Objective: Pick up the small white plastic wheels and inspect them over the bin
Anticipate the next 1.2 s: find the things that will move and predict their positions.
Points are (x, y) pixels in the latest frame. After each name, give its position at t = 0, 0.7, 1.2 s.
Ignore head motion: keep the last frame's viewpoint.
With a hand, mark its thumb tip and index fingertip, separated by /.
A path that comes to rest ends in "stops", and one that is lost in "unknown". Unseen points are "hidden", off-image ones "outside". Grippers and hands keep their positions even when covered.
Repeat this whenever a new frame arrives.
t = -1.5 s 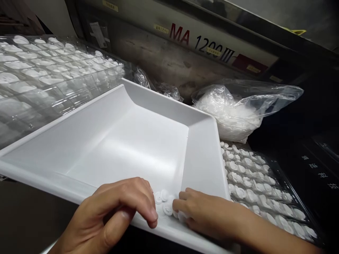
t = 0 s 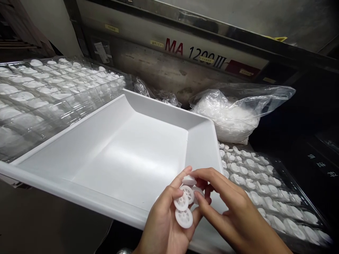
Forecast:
bunch of small white plastic wheels: (186, 201) (187, 202) (179, 198)
left hand: (184, 186)/(189, 168) (186, 188)/(188, 170) (176, 188)/(180, 166)
right hand: (200, 194)/(190, 181) (199, 208)/(197, 188) (205, 212)/(196, 208)

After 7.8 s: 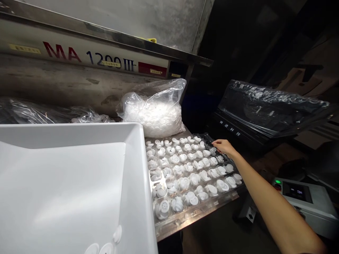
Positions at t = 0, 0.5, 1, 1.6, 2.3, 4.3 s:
bunch of small white plastic wheels: (108, 248) (108, 248) (108, 248) outside outside outside
right hand: (211, 142)/(212, 143) (211, 147)/(212, 146) (182, 159)/(179, 154) outside unknown

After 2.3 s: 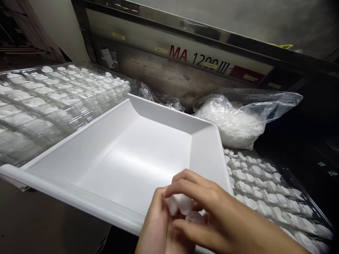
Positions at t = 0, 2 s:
bunch of small white plastic wheels: (184, 209) (205, 220)
left hand: (173, 185)/(180, 184) (194, 203)/(205, 194)
right hand: (183, 221)/(167, 204) (239, 251)/(216, 219)

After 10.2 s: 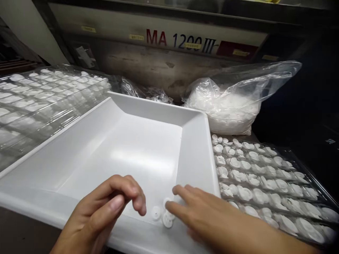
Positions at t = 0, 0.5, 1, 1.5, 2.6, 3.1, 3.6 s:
bunch of small white plastic wheels: (165, 214) (157, 222) (146, 213) (145, 210) (144, 206) (111, 188) (160, 226)
left hand: (118, 192)/(126, 199) (83, 193)/(78, 205) (76, 194)/(65, 207) (80, 194)/(68, 207) unknown
right hand: (190, 225)/(174, 217) (169, 227)/(165, 236) (148, 226)/(149, 225) (157, 222)/(153, 233) (128, 213)/(136, 204) (102, 197)/(111, 191) (163, 227)/(150, 211)

